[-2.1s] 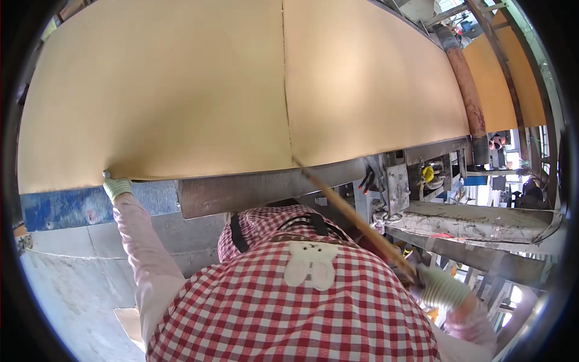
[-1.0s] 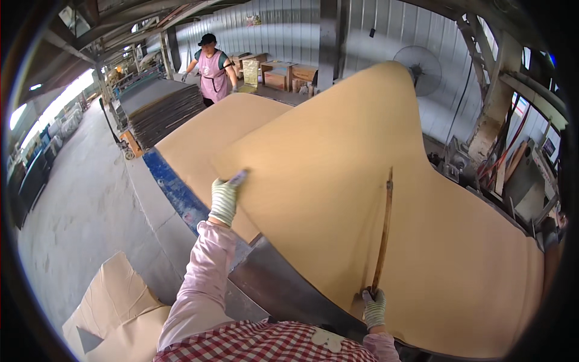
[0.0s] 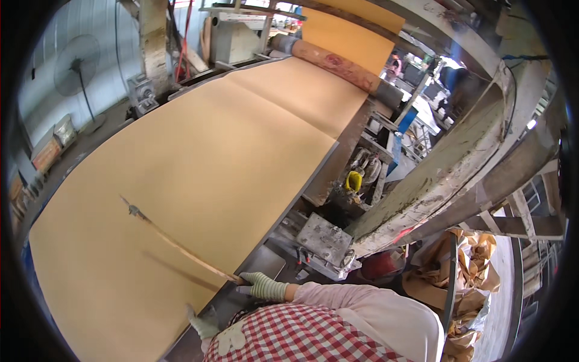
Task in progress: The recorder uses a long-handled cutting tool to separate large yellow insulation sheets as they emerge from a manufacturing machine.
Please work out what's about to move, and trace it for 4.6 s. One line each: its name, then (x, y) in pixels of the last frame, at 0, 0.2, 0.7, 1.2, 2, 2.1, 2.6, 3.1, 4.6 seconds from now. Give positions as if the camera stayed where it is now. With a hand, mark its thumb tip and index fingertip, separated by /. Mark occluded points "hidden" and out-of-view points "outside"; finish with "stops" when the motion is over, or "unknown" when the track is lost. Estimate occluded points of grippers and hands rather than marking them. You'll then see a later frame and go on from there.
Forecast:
long wooden-handled knife: (184, 250) (182, 245) (185, 218) (196, 122) (188, 183) (210, 228) (255, 278) (197, 194) (170, 254)
yellow insulation sheet: (176, 199) (164, 217) (135, 238) (124, 229) (109, 277) (114, 287) (88, 299) (88, 299) hidden
yellow insulation sheet: hidden hidden hidden hidden (199, 171) (199, 171) (199, 171) (175, 179) (177, 196)
left hand: (185, 306)/(190, 299) (167, 319)/(170, 312) (176, 314)/(180, 307) (194, 315)/(199, 306) outside/(137, 359) outside/(130, 358) outside (110, 274)/(107, 269) (190, 299)/(196, 288)
right hand: (238, 288)/(239, 283) (238, 286)/(238, 281) (236, 262)/(238, 261) (222, 143)/(229, 143) (234, 181)/(236, 183) (275, 234)/(276, 231) (364, 328)/(368, 324) (235, 230)/(242, 228) (230, 286)/(231, 282)

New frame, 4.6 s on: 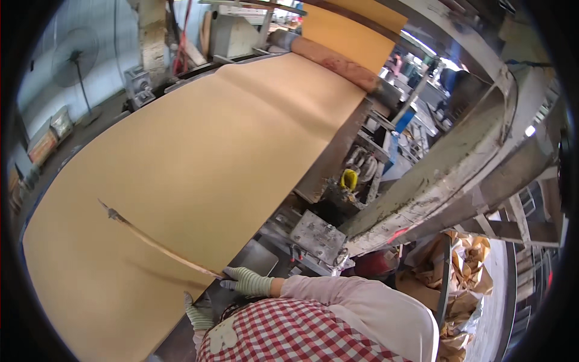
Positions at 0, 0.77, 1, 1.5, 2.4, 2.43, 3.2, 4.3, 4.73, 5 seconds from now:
long wooden-handled knife: (163, 249) (205, 139) (191, 109) (162, 120) (243, 231) (232, 213) (173, 196) (172, 232) (182, 224) (199, 193)
yellow insulation sheet: (172, 190) (118, 220) (117, 210) (101, 231) (87, 309) (87, 309) (87, 309) hidden hidden hidden
yellow insulation sheet: hidden hidden hidden (181, 219) (181, 219) (181, 219) (121, 205) (164, 211) (153, 222) (136, 226)
left hand: (182, 294)/(188, 284) (162, 326)/(165, 314) (187, 307)/(195, 297) (153, 339)/(154, 330) outside (156, 360)/(160, 356) (46, 283)/(52, 301) (195, 283)/(198, 275) (183, 292)/(189, 282) (178, 301)/(180, 293)
right hand: (222, 283)/(224, 279) (236, 170)/(242, 172) (212, 123)/(219, 124) (190, 123)/(192, 123) (366, 294)/(367, 290) (348, 283)/(348, 279) (216, 236)/(220, 235) (238, 271)/(238, 265) (238, 267)/(240, 263) (243, 233)/(247, 233)

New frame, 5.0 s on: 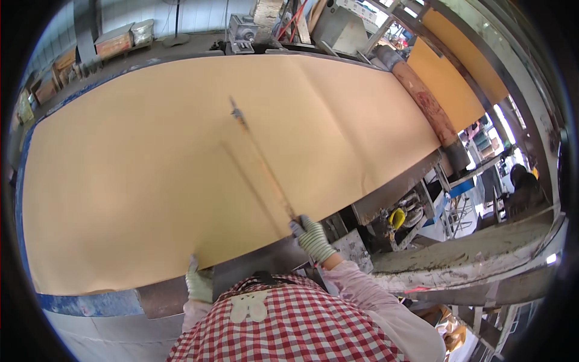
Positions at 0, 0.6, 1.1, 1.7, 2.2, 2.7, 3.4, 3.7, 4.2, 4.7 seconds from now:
long wooden-handled knife: (266, 166) (261, 64) (267, 130) (311, 301) (282, 154) (222, 164) (225, 178) (242, 185) (246, 178) (299, 117)
yellow insulation sheet: (185, 167) (167, 157) (132, 188) (101, 207) (60, 215) (60, 215) (60, 215) hidden hidden hidden
yellow insulation sheet: hidden hidden (293, 138) (293, 138) (255, 143) (196, 143) (249, 156) (246, 158) (208, 163) (174, 146)
left hand: (191, 257)/(195, 249) (185, 283)/(193, 279) (123, 278)/(126, 271) (98, 281)/(102, 277) (151, 236)/(148, 232) (49, 254)/(51, 250) (133, 265)/(141, 254) (195, 249)/(206, 242) (198, 254)/(205, 245) (170, 271)/(178, 259)
right hand: (291, 223)/(294, 224) (274, 79)/(278, 80) (318, 152)/(322, 153) (380, 358)/(382, 351) (311, 211)/(317, 207) (252, 230)/(257, 226) (262, 250)/(266, 239) (269, 254)/(273, 242) (275, 246)/(278, 242) (315, 164)/(320, 168)

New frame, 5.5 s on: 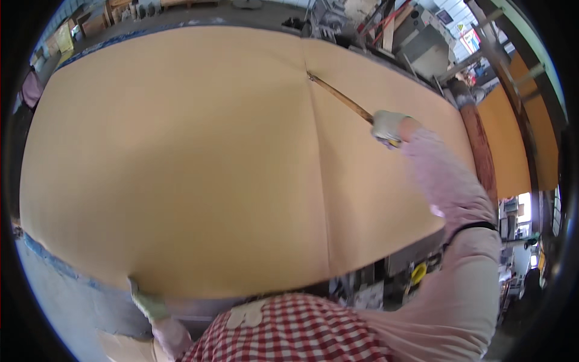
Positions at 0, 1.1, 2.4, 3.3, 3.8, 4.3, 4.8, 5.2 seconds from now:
long wooden-handled knife: (344, 99) (339, 172) (272, 205) (307, 195) (375, 127) (336, 62) (338, 289) (338, 309)
yellow insulation sheet: (172, 158) (68, 190) (68, 190) hidden hidden hidden hidden hidden
yellow insulation sheet: (385, 163) (317, 184) (353, 210) (300, 224) (304, 150) (233, 99) (135, 224) (37, 234)
left hand: (129, 276)/(137, 265) (187, 254)/(183, 247) (179, 262)/(192, 250) (226, 270)/(234, 258) (207, 282)/(218, 270) (182, 282)/(189, 276) (122, 244)/(128, 237) (141, 268)/(152, 262)
right hand: (377, 136)/(379, 139) (353, 244)/(359, 243) (288, 282)/(292, 275) (311, 273)/(312, 271) (375, 179)/(377, 185) (350, 88)/(352, 88) (380, 345)/(381, 338) outside

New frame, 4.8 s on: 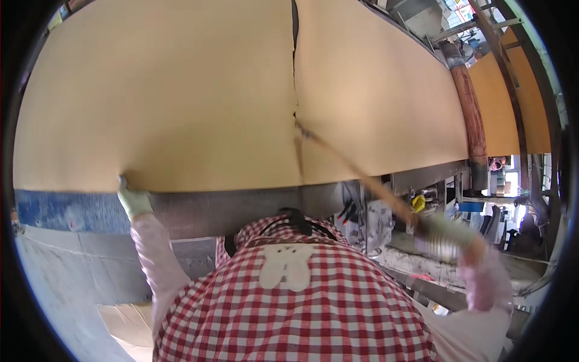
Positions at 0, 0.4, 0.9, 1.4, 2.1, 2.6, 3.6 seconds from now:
long wooden-handled knife: (362, 176) (364, 202) (346, 80) (260, 106) (282, 122) (299, 123) (355, 20)
yellow insulation sheet: (158, 95) (65, 34) (65, 34) (65, 34) hidden hidden hidden
yellow insulation sheet: (380, 95) (380, 95) (412, 97) (337, 79) (340, 81) (298, 77) (223, 46)
left hand: (123, 170)/(130, 163) (145, 187)/(156, 182) (168, 123)/(159, 96) (217, 179)/(225, 169) (231, 168)/(243, 165) (185, 171)/(198, 162) (221, 183)/(230, 182)
right hand: (413, 239)/(411, 233) (405, 296)/(406, 292) (341, 141)/(344, 138) (286, 175)/(290, 173) (297, 200)/(299, 194) (310, 199)/(314, 192) (363, 46)/(367, 51)

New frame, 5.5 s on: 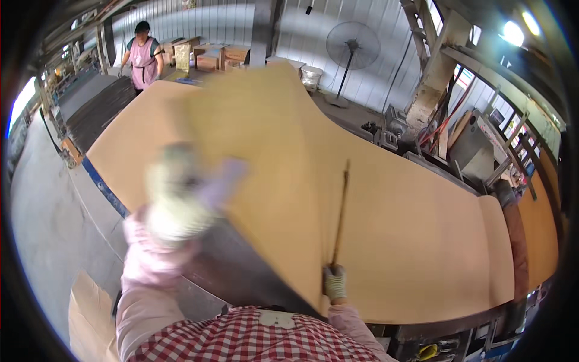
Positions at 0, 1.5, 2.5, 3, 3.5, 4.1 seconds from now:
long wooden-handled knife: (341, 217) (340, 241) (376, 149) (317, 323) (359, 273) (315, 222)
yellow insulation sheet: (335, 204) (292, 208) (272, 173) (218, 195) (184, 169) (184, 169)
yellow insulation sheet: hidden hidden hidden (327, 236) (327, 236) (341, 213)
left hand: (227, 160)/(216, 168) (256, 268)/(265, 268) (190, 247)/(200, 248) (157, 216)/(164, 216) (240, 278)/(251, 288) (173, 190)/(174, 186)
right hand: (326, 269)/(329, 271) (319, 306)/(321, 307) (384, 170)/(387, 172) outside (350, 359)/(353, 357) (310, 277)/(314, 277)

